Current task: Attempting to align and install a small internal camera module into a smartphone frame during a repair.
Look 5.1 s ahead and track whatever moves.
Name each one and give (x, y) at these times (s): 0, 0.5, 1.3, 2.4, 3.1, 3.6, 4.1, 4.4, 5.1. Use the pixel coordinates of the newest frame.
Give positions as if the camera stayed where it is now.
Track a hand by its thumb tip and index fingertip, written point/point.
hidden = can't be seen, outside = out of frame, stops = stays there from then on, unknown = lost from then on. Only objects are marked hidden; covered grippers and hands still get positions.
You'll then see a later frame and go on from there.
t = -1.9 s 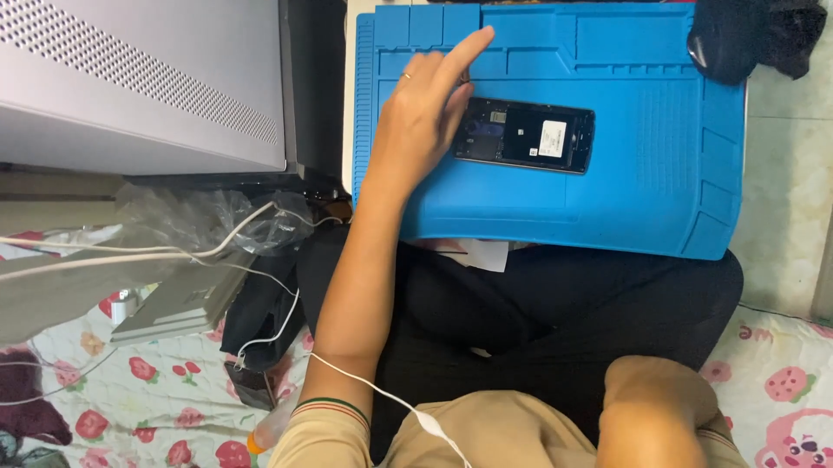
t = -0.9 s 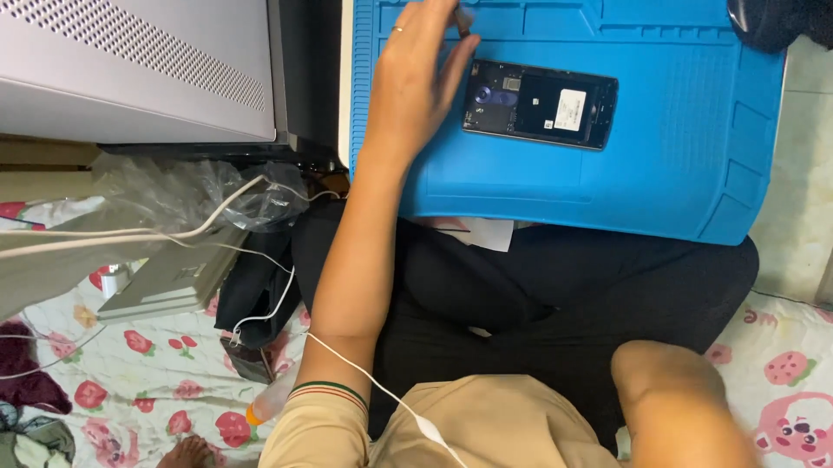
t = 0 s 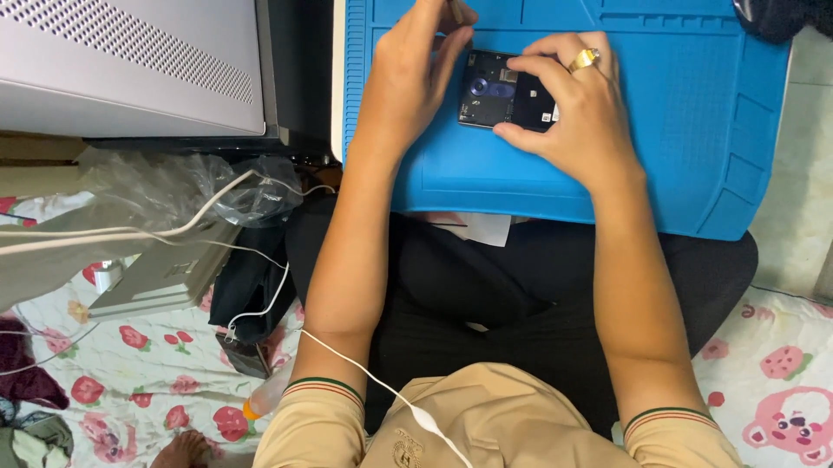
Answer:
small gold precision screwdriver: (457, 16) (445, 15) (465, 16) outside outside outside outside outside outside
left hand: (464, 29)/(465, 15) (462, 28)/outside (463, 31)/outside outside outside outside outside outside (430, 3)/outside

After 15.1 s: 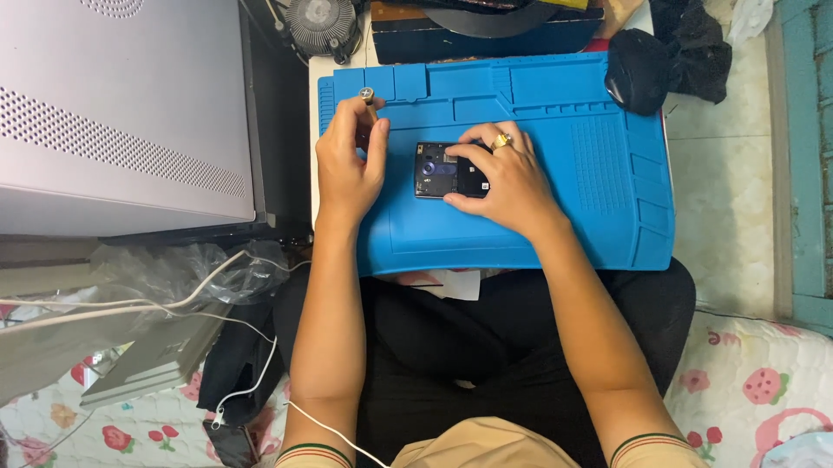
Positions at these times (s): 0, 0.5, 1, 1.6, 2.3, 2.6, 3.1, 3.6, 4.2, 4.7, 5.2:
small gold precision screwdriver: (371, 109) (584, 243) (599, 246) (603, 252) (638, 323) (597, 248) (620, 304) stops
left hand: (385, 119)/(386, 111) (582, 250)/(567, 248) (589, 265)/(586, 261) (589, 262)/(583, 259) (617, 310)/(611, 308) (583, 264)/(583, 259) (615, 306)/(599, 300) stops

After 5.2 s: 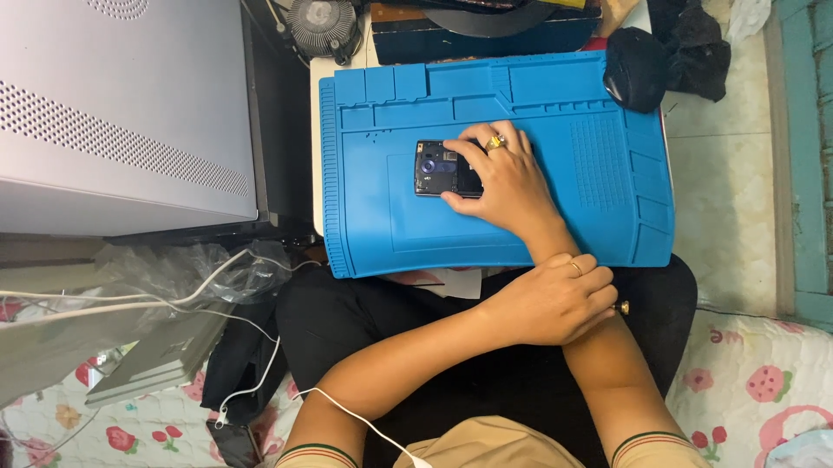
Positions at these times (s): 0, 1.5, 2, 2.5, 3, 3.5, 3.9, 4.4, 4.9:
small gold precision screwdriver: (620, 307) (620, 308) (619, 307) (620, 308) (619, 308) (620, 307) (599, 269) (583, 244) (585, 247)
left hand: (618, 306)/(599, 301) (617, 308)/(597, 301) (617, 307)/(598, 301) (616, 308)/(597, 301) (618, 308)/(597, 301) (617, 307)/(598, 301) (601, 276)/(584, 270) (589, 249)/(567, 244) (587, 252)/(569, 245)

